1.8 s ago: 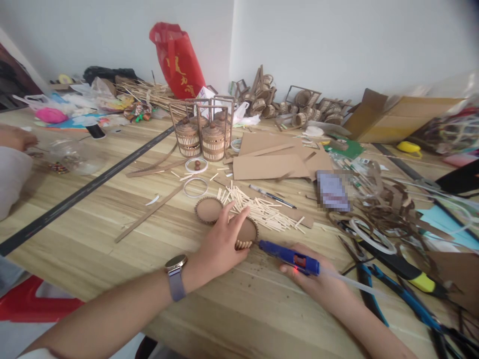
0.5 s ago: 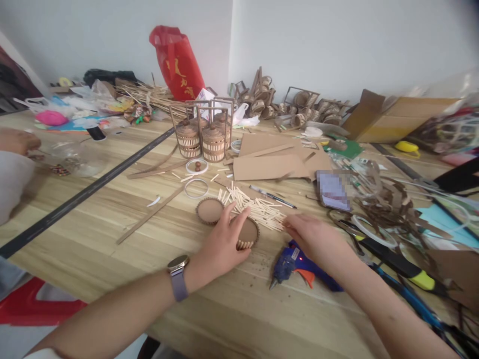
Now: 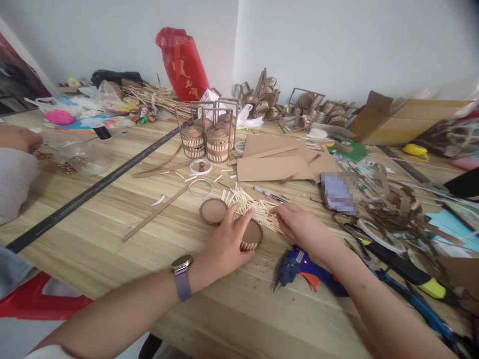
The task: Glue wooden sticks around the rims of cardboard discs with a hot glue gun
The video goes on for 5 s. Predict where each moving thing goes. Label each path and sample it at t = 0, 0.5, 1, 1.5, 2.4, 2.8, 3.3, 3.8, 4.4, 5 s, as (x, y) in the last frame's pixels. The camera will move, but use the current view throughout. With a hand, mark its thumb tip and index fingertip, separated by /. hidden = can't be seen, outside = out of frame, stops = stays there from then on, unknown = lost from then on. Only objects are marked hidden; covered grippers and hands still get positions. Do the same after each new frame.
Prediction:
blue hot glue gun: (295, 262) (295, 262) (295, 262) (295, 262) (295, 262) (295, 262) (297, 260) (318, 261) (298, 262) (292, 262)
right hand: (279, 218)/(271, 217) (262, 245)/(260, 250) (259, 245)/(260, 251) (260, 244)/(259, 251) (274, 236)/(269, 236) (313, 254)/(316, 265) (324, 281)/(320, 275) (309, 272)/(313, 271) (287, 266)/(299, 273) (282, 266)/(293, 272)

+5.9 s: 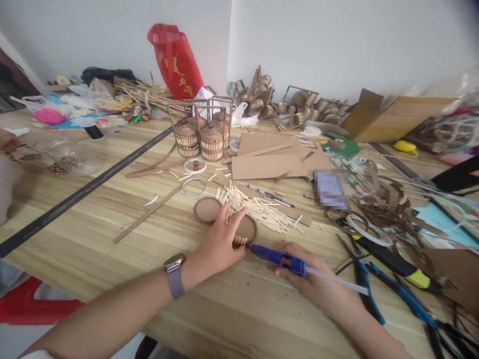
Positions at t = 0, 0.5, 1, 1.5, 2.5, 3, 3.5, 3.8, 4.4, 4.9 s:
blue hot glue gun: (282, 260) (284, 262) (284, 262) (284, 263) (295, 254) (294, 262) (280, 274) stops
short wooden stick: hidden hidden hidden hidden hidden hidden hidden (289, 209) (250, 241) (249, 242)
right hand: (273, 266)/(282, 270) (275, 267)/(288, 273) (275, 268)/(290, 274) (273, 268)/(288, 273) (282, 258)/(288, 259) (298, 260)/(313, 278) (297, 217)/(289, 221) (289, 213)/(287, 217) (256, 241)/(254, 245) (254, 243)/(254, 246)

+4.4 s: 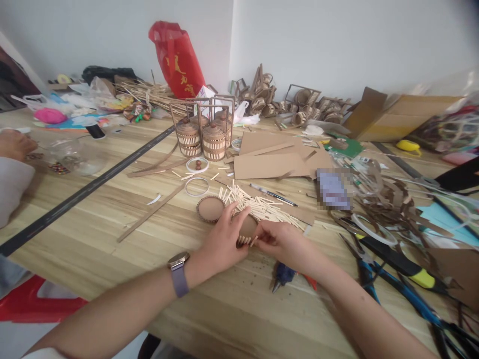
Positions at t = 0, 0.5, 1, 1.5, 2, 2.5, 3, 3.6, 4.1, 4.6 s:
blue hot glue gun: (285, 272) (285, 272) (285, 272) (285, 272) (285, 272) (285, 272) (285, 272) (285, 272) (296, 261) (295, 260)
left hand: (242, 242)/(251, 208) (241, 243)/(252, 207) (242, 243)/(251, 207) (241, 243)/(252, 207) (243, 249)/(253, 210) (251, 257)/(254, 210) (244, 243)/(252, 207) (245, 248)/(249, 205) (243, 242)/(248, 204) (243, 241)/(249, 204)
right hand: (259, 241)/(258, 245) (257, 242)/(257, 246) (255, 241)/(257, 247) (254, 241)/(257, 247) (255, 241)/(256, 246) (256, 242)/(257, 247) (254, 242)/(256, 247) (297, 247)/(302, 254) (313, 276)/(309, 272) unknown

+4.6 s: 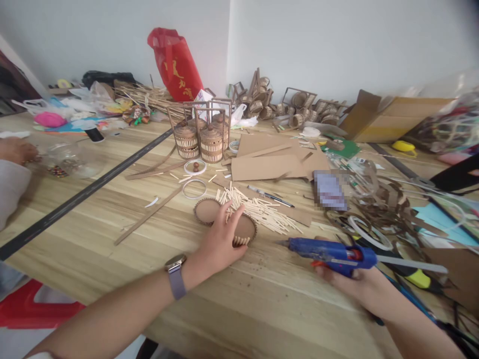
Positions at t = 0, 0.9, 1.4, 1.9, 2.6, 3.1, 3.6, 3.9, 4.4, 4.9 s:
blue hot glue gun: (292, 261) (289, 260) (288, 260) (287, 260) (286, 260) (295, 252) (297, 272) (292, 268) (286, 268) (286, 268)

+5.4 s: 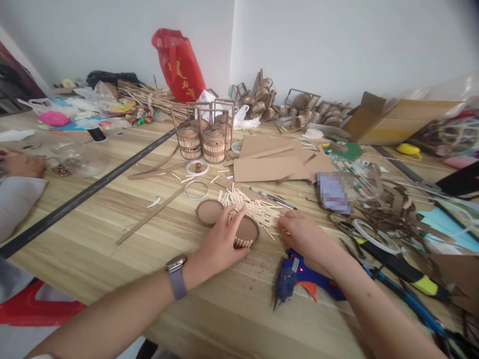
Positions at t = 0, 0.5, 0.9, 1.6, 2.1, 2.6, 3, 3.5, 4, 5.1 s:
short wooden stick: (277, 233) (263, 248) (253, 245) (252, 245) (252, 245) (252, 244) (252, 244) (252, 245) hidden hidden
right hand: (285, 230)/(280, 236) (267, 238)/(264, 244) (258, 241)/(257, 246) (255, 242)/(254, 246) (256, 239)/(257, 244) (254, 238)/(258, 245) (254, 238)/(258, 246) (254, 237)/(260, 246) (255, 236)/(260, 246) (271, 241)/(270, 236)

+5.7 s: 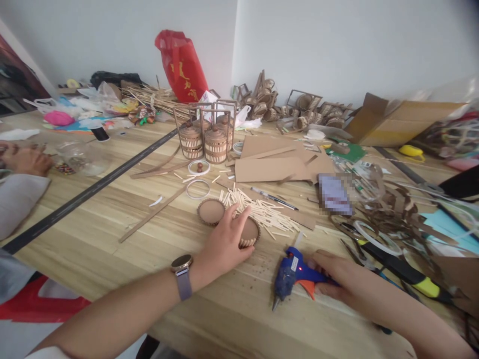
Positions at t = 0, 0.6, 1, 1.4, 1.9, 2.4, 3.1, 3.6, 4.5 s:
blue hot glue gun: (293, 268) (326, 259) (301, 259) (297, 259) (296, 260) (295, 259) (295, 259) (308, 258) (303, 273)
right hand: (315, 278)/(310, 277) (303, 266)/(309, 267) (286, 263)/(298, 270) (282, 266)/(291, 269) (281, 266)/(290, 268) (281, 266)/(288, 267) (280, 265)/(291, 267) (304, 261)/(305, 274) (286, 234)/(279, 235)

